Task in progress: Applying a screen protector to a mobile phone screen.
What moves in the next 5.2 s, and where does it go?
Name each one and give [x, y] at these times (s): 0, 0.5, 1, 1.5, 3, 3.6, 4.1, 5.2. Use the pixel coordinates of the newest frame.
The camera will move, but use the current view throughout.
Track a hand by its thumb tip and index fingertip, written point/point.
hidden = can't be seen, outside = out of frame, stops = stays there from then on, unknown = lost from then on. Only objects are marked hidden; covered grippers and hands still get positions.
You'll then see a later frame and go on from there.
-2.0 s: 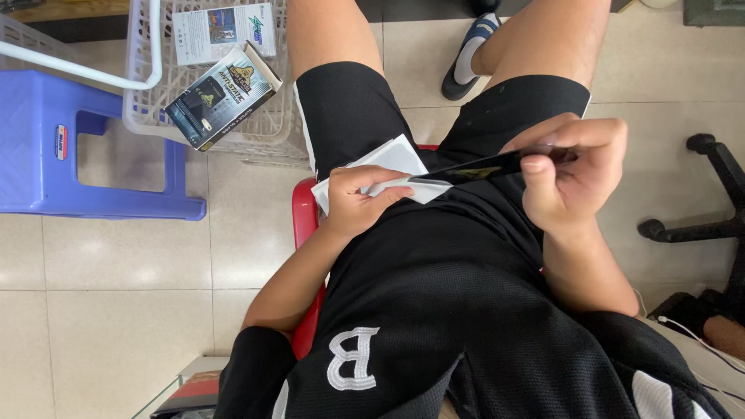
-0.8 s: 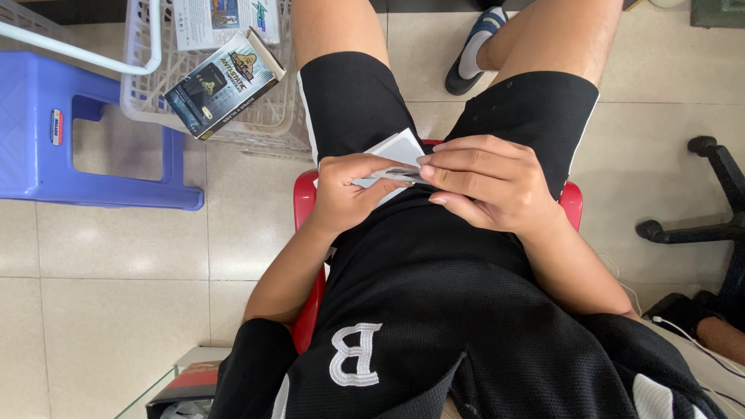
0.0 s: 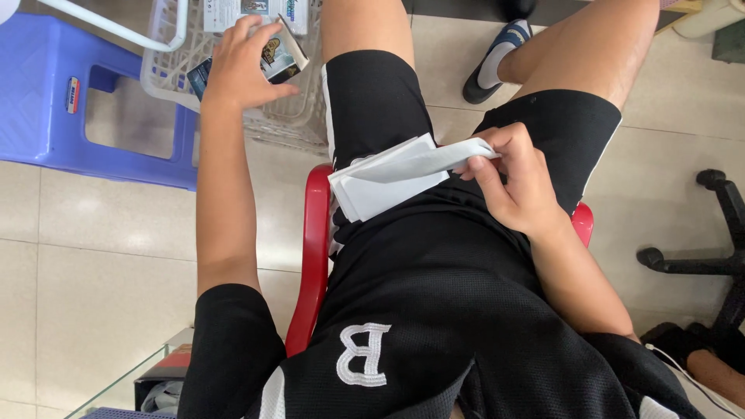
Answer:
black screen protector box: [263, 58] [298, 52] [398, 127] [404, 130] [306, 62] [276, 70] [260, 87] [260, 87]
white protector sleeve: [421, 162] [426, 136] [478, 132] [454, 144] hidden hidden hidden hidden
white protector sleeve: [390, 186] [390, 186] [390, 186] [390, 186] [392, 175] [400, 165] [408, 164] [491, 201]
left hand: [292, 86]/[275, 25] [320, 101]/[280, 3] [428, 166]/[399, 102] [429, 155]/[424, 93] [332, 90]/[293, 13] [311, 76]/[274, 24] [416, 169]/[419, 114] [489, 223]/[515, 187]
right hand: [474, 155]/[483, 149] [478, 148]/[487, 120] [520, 160]/[553, 136] [489, 178]/[520, 116] [417, 174]/[434, 122] [440, 144]/[436, 141] [438, 151]/[435, 146] [536, 197]/[549, 172]

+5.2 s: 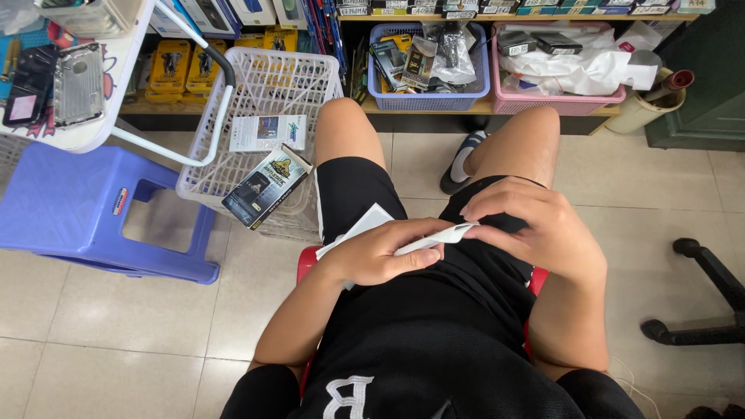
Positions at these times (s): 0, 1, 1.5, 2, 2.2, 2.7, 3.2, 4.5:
white protector sleeve: [433, 239] [432, 245] [420, 207] [416, 204] [394, 180] [366, 167] [382, 176] [416, 207]
black glass screen protector: hidden hidden [465, 240] [432, 229] [420, 209] [399, 189] [414, 215] [537, 185]
left hand: [441, 261]/[462, 235] [438, 265]/[453, 236] [418, 213]/[452, 199] [406, 226]/[461, 208] [389, 204]/[443, 208] [359, 175]/[423, 172] [378, 192]/[440, 203] [426, 214]/[421, 200]
right hand: [469, 235]/[472, 215] [477, 236]/[484, 225] [519, 208]/[521, 208] [451, 192]/[448, 188] [443, 200]/[449, 154] [400, 302]/[370, 249] [451, 255]/[402, 186] [611, 180]/[638, 169]

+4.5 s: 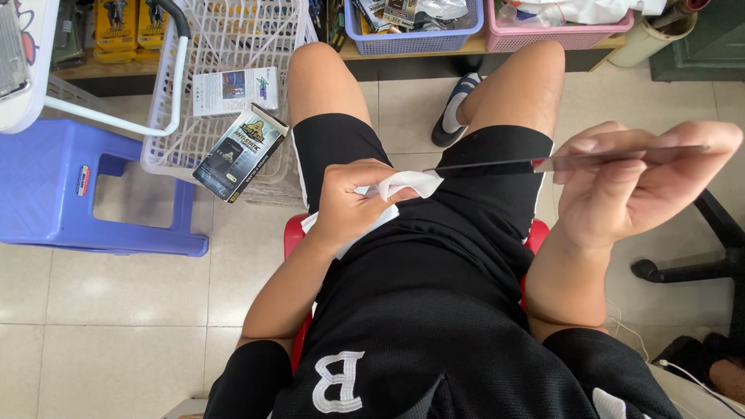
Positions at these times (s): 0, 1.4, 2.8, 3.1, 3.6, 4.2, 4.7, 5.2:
black screen protector box: [241, 152] [241, 152] [259, 140] [325, 151] [338, 156] [346, 156] [352, 152] [342, 150]
white protector sleeve: [402, 186] [404, 193] [383, 172] [367, 190] [422, 146] [392, 154] [366, 149] hidden
black glass screen protector: [541, 164] [451, 171] hidden hidden hidden hidden hidden hidden
left hand: [413, 194]/[408, 178] [414, 190]/[414, 177] [287, 162]/[247, 109] [363, 170]/[319, 134] [368, 176]/[336, 140] [382, 174]/[342, 127] [382, 181]/[343, 127] [359, 179]/[317, 125]
right hand: [632, 161]/[665, 146] [472, 171]/[491, 161] [421, 165]/[427, 151] [403, 181]/[397, 160] [475, 157]/[490, 140] [411, 176]/[420, 127] [388, 218]/[382, 158] [380, 211]/[375, 150]

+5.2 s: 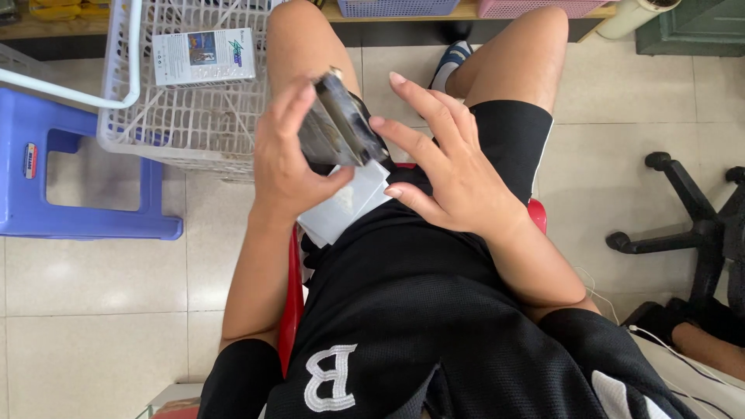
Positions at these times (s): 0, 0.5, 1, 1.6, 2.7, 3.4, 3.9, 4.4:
black screen protector box: [338, 122] [211, 74] [236, 87] [222, 102] stops
white protector sleeve: [347, 204] [350, 189] [361, 158] [376, 204] [395, 201] [376, 173] [328, 159] [353, 158]
black glass screen protector: hidden hidden hidden [398, 169] [460, 147] [403, 197] [364, 167] [390, 180]
left hand: [353, 153]/[307, 92] [243, 86]/[163, 30] [259, 95]/[234, 64] [381, 218]/[412, 202] [394, 226]/[423, 196] [387, 203]/[430, 189] [315, 149]/[391, 133] [345, 168]/[412, 174]
right hand: [380, 194]/[378, 123] [369, 187]/[368, 149] [381, 126]/[378, 123] [403, 182]/[408, 168] [513, 101]/[509, 104] [414, 133]/[416, 128] [378, 279]/[343, 237] [427, 224]/[373, 154]

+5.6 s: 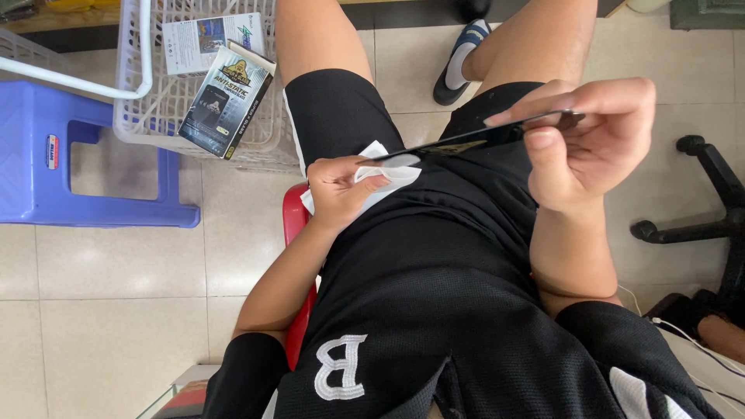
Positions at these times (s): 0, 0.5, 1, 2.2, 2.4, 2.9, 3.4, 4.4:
black screen protector box: [227, 100] [227, 100] [227, 100] [227, 100] [227, 100] [227, 100] [233, 81] [308, 132]
white protector sleeve: [390, 178] [396, 178] [398, 176] [399, 177] [394, 175] [379, 160] [361, 205] [356, 195]
black glass screen protector: [471, 139] [459, 133] [452, 134] [439, 144] [428, 153] hidden hidden hidden
left hand: [386, 178]/[382, 170] [392, 178]/[392, 168] [390, 176]/[388, 167] [403, 181]/[397, 171] [400, 178]/[398, 165] [341, 143]/[342, 117] [251, 95]/[216, 42] [351, 158]/[294, 120]
right hand: [542, 123]/[576, 106] [508, 112]/[536, 90] [497, 109]/[518, 86] [474, 123]/[501, 101] [430, 155]/[438, 126] [398, 169]/[380, 139] [391, 191]/[380, 181] [378, 200]/[378, 196]

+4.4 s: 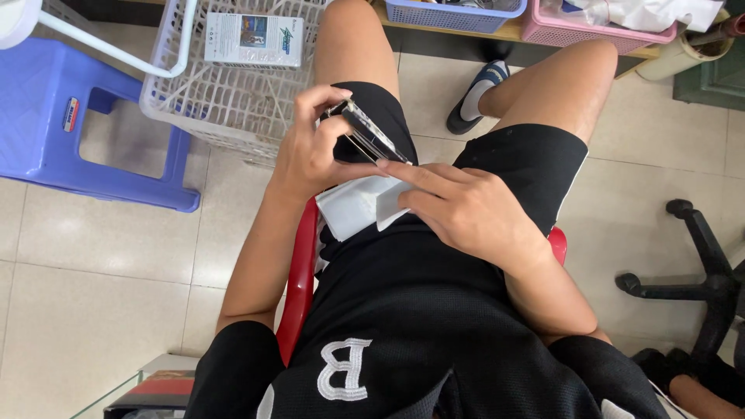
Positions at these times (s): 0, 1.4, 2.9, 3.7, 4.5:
black screen protector box: [355, 134] [380, 163] [255, 94] stops
white protector sleeve: [393, 200] [391, 180] hidden hidden hidden
white protector sleeve: [355, 205] [355, 205] [399, 174] [469, 240] [441, 174]
left hand: [388, 166]/[345, 121] [387, 192]/[355, 165] [369, 145]/[384, 105] [460, 253]/[499, 215] [418, 199]/[491, 211]
right hand: [414, 208]/[415, 204] [421, 183]/[411, 152] [433, 149]/[443, 140] [500, 222]/[527, 201] [480, 171]/[483, 172]

